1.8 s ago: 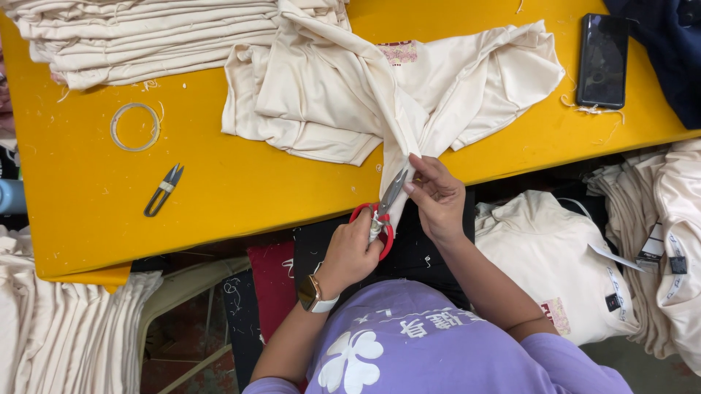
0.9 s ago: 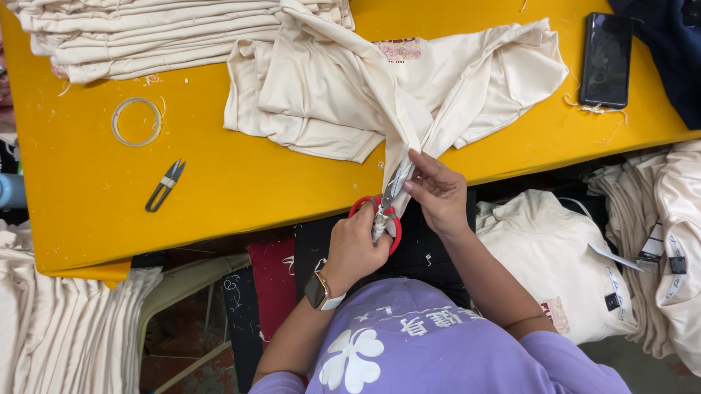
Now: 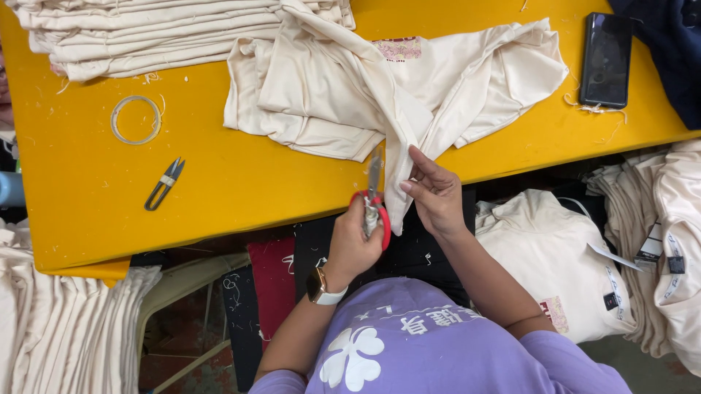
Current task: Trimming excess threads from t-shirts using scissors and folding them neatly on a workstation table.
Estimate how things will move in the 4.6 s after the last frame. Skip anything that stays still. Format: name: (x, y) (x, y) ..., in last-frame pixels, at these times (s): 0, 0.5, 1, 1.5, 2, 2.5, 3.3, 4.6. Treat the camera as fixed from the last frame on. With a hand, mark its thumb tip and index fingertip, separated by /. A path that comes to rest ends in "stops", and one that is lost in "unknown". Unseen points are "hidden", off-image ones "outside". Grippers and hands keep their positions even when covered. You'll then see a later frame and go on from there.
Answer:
red-handled scissors: (372, 200) (349, 195) (349, 204) (362, 207) (368, 206) (370, 207) (374, 202) (375, 202)
left hand: (383, 224)/(378, 204) (377, 209)/(364, 196) (361, 225)/(352, 212) (358, 234)/(356, 220) (362, 234)/(360, 217) (365, 235)/(363, 218) (374, 232)/(367, 215) (373, 234)/(371, 216)
right hand: (401, 186)/(414, 148) (386, 185)/(387, 149) (383, 183)/(389, 147) (382, 187)/(393, 148) (384, 188)/(393, 150) (386, 186)/(396, 150) stops

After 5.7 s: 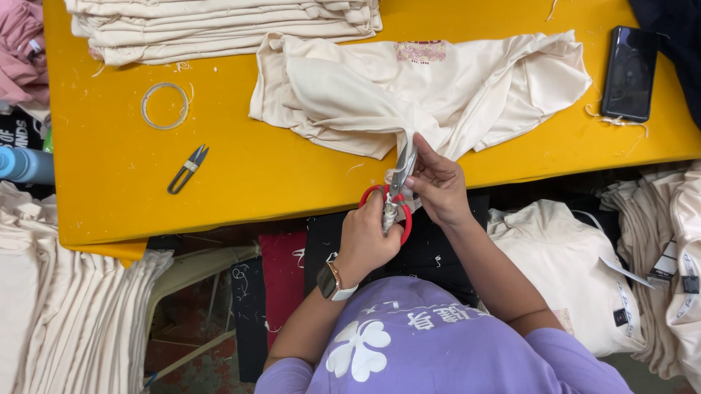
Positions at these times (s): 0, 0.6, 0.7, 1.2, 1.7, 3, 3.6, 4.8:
red-handled scissors: (393, 194) (394, 195) (394, 195) (343, 99) (391, 67) (389, 215) (392, 209) (405, 200)
cream t-shirt with red logo: (416, 96) (417, 96) (417, 95) (419, 97) (432, 98) (419, 98) stops
left hand: (394, 225)/(387, 206) (395, 225)/(390, 206) (393, 226)/(390, 207) (356, 112)/(342, 98) (411, 103)/(391, 57) (380, 243)/(380, 226) (385, 231)/(385, 217) (398, 228)/(398, 212)
right hand: (404, 183)/(417, 139) (404, 183)/(416, 138) (403, 184)/(415, 138) (429, 173)/(434, 125) (423, 189)/(444, 140) (419, 181)/(422, 156) (418, 187)/(433, 149) (422, 184)/(440, 147)

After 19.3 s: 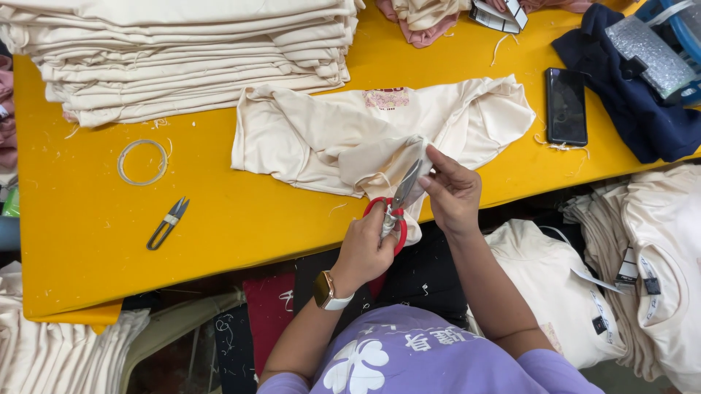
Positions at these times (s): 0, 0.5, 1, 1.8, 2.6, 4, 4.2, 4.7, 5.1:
red-handled scissors: (394, 206) (397, 203) (397, 200) (395, 197) (391, 199) (407, 160) (253, 67) (29, 164) (73, 182)
cream t-shirt with red logo: (386, 137) (386, 138) (385, 139) (385, 139) (387, 143) (390, 140) (400, 151) (347, 155) (348, 164)
left hand: (390, 234)/(393, 212) (394, 232)/(396, 209) (396, 231)/(397, 207) (396, 228)/(396, 200) (393, 232)/(395, 201) (381, 167)/(407, 143) (269, 97)/(262, 78) (87, 165)/(78, 148) (121, 182)/(113, 170)
right hand: (419, 183)/(433, 148) (412, 191)/(431, 147) (405, 198)/(423, 153) (409, 197)/(416, 167) (403, 201)/(415, 165) (403, 179)/(413, 152) (407, 231)/(446, 191) (459, 200)/(455, 199) (387, 249)/(414, 226)

